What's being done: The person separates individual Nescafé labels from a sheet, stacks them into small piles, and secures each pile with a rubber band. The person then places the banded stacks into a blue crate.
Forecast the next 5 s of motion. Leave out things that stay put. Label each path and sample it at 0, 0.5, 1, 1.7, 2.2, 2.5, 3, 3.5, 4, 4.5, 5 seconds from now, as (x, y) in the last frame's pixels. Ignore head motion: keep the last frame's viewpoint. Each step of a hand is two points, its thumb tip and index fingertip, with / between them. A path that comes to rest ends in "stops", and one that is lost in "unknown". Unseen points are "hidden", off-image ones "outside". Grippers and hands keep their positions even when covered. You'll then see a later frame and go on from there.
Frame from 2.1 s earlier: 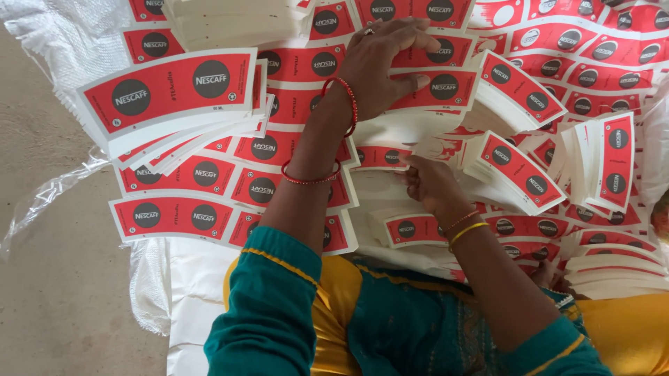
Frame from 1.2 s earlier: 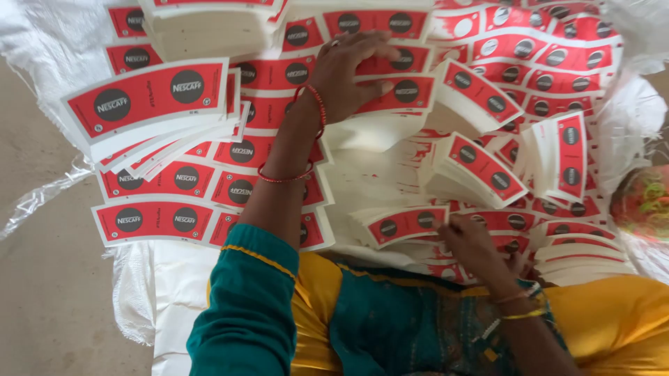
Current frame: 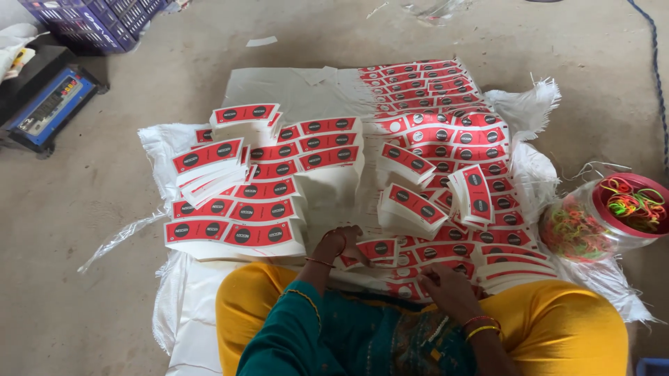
small stack of red Nescafé labels: (368, 253) (377, 259) (340, 305) outside (243, 370) outside (216, 345) (232, 351) (214, 347) (230, 238) (239, 243)
thick stack of red Nescafé labels: (412, 209) (412, 209) (412, 209) (412, 209) (412, 209) (412, 209) (412, 209) (412, 209) (412, 209) (412, 209) (413, 222)
left hand: (369, 268)/(358, 233) (370, 275)/(361, 239) (333, 316)/(336, 288) outside/(215, 348) outside/(243, 340) (244, 369)/(220, 341) (240, 356)/(210, 332) (242, 363)/(229, 329) (220, 363)/(206, 333) (226, 247)/(200, 249) (349, 294)/(342, 280)
right hand: (420, 277)/(424, 276) (419, 275)/(424, 274) (359, 325)/(351, 274) outside outside/(231, 345) outside/(197, 355) outside/(196, 341) (248, 370)/(220, 329) (244, 343)/(227, 308) (265, 218)/(269, 192) (406, 234)/(417, 201)

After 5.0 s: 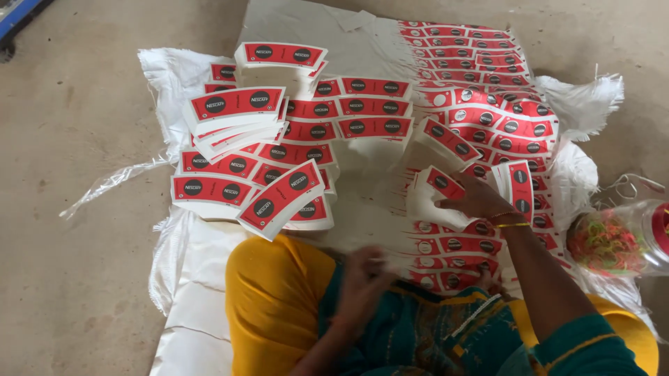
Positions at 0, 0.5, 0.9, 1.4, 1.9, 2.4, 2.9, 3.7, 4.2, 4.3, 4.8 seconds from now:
thick stack of red Nescafé labels: (447, 196) (452, 221) (444, 251) (314, 311) (282, 313) (283, 315) (282, 327) (262, 341) (255, 329) (272, 311) (256, 318)
left hand: (391, 267)/(377, 250) (423, 206)/(431, 214) (401, 220)/(430, 217) (335, 362)/(265, 293) (289, 343)/(245, 287) (276, 342)/(247, 289) (293, 352)/(239, 309) (296, 350)/(239, 307) (289, 349)/(236, 302) (289, 348)/(237, 301) (286, 343)/(233, 300)
right hand: (440, 208)/(453, 174) (436, 224)/(440, 202) (432, 253)/(435, 206) (332, 338)/(310, 276) (295, 348)/(276, 276) (370, 266)/(346, 244) (312, 369)/(291, 270) outside/(274, 316) outside/(268, 308) outside/(272, 303) outside/(274, 325)

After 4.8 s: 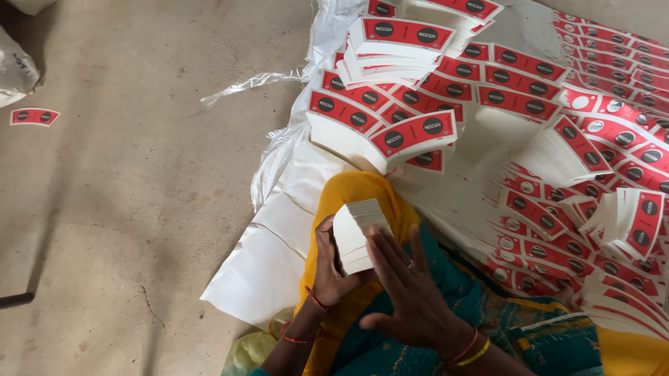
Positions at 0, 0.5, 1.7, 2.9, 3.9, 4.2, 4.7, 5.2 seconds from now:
small stack of red Nescafé labels: (413, 136) (413, 136) (413, 136) (413, 136) (403, 150) (404, 152) (407, 209) (411, 299)
thick stack of red Nescafé labels: (362, 235) (374, 250) (364, 249) (364, 251) (346, 281) (356, 280) (368, 280) (402, 311)
left hand: (371, 272)/(339, 217) (373, 281)/(352, 222) (339, 291)/(341, 219) (356, 270)/(329, 203) (351, 265)/(357, 256) (360, 262)/(371, 260) (364, 255)/(384, 260) (369, 268)/(413, 286)
right hand: (373, 322)/(391, 239) (382, 285)/(360, 208) (379, 274)/(379, 214) (379, 277)/(384, 216) (401, 180)/(376, 138) (401, 180)/(386, 140) (404, 210)/(385, 184) (387, 349)/(367, 329)

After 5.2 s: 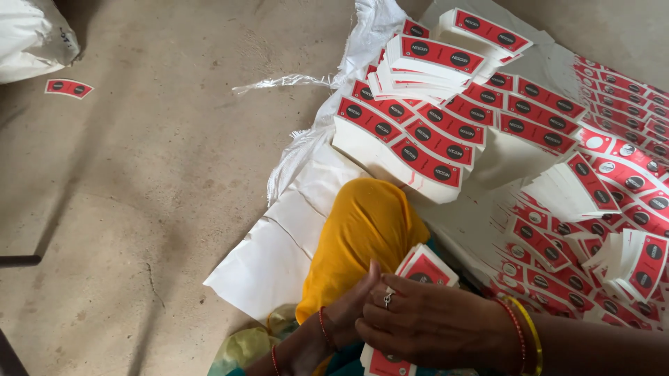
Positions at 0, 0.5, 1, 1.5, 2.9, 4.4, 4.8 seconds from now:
small stack of red Nescafé labels: (416, 298) (414, 315) (424, 333) (403, 259) (371, 243) (384, 251) (363, 224)
thick stack of red Nescafé labels: (406, 308) (407, 320) (412, 331) (398, 229) (370, 219) (378, 241) (358, 219)
left hand: (374, 262)/(416, 286) (380, 306)/(424, 300) (413, 349)/(431, 281) (378, 289)/(389, 187) (366, 277)/(339, 196) (364, 258)/(371, 206) (370, 262)/(365, 215)
right hand: (390, 343)/(371, 322) (427, 352)/(387, 319) (434, 365)/(417, 284) (421, 293)/(431, 204) (374, 277)/(386, 194) (457, 294)/(483, 237) outside

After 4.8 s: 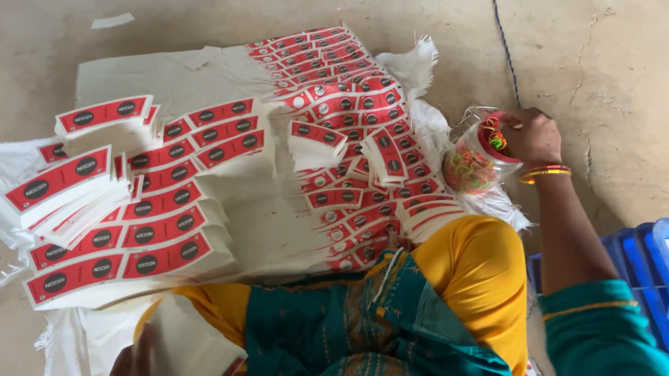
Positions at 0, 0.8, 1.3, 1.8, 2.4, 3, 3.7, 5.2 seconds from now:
small stack of red Nescafé labels: (190, 339) (295, 347) (284, 339) (303, 354) (294, 357) (315, 350) (311, 356) (162, 360)
thick stack of red Nescafé labels: (190, 334) (299, 341) (286, 338) (303, 352) (301, 332) (324, 320) (317, 327) (148, 342)
yellow rubber band: hidden (521, 139) (312, 288) (271, 317) (308, 275) (363, 287) hidden (165, 339)
left hand: (235, 353)/(196, 322) (299, 347)/(296, 306) (292, 330)/(306, 293) (299, 312)/(311, 293) outside/(313, 282) outside/(311, 282) outside/(299, 283) outside/(83, 364)
right hand: (499, 124)/(501, 120) (533, 115)/(526, 114) (329, 309)/(304, 271) (302, 337)/(277, 331) (343, 311)/(305, 263) (371, 304)/(334, 275) (363, 289)/(349, 278) (212, 272)/(194, 256)

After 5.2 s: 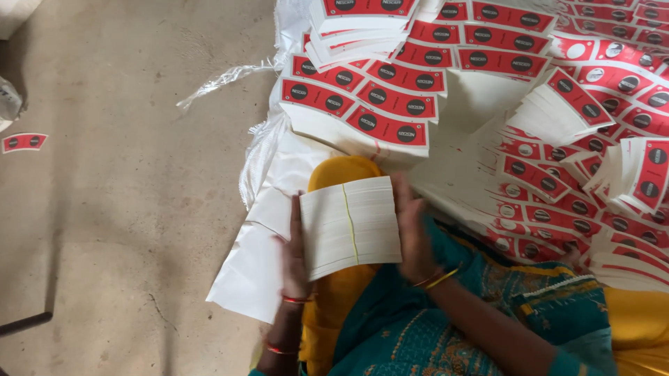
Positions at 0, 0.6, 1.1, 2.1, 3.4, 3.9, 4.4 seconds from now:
small stack of red Nescafé labels: (351, 238) (348, 251) outside outside outside hidden hidden
thick stack of red Nescafé labels: (349, 217) (349, 248) outside outside outside hidden hidden
left hand: (263, 237)/(287, 195) (334, 219)/(359, 206) (479, 175)/(488, 168) (457, 240)/(459, 228) unknown
right hand: (421, 198)/(398, 172) (367, 282)/(338, 222) outside outside outside outside outside

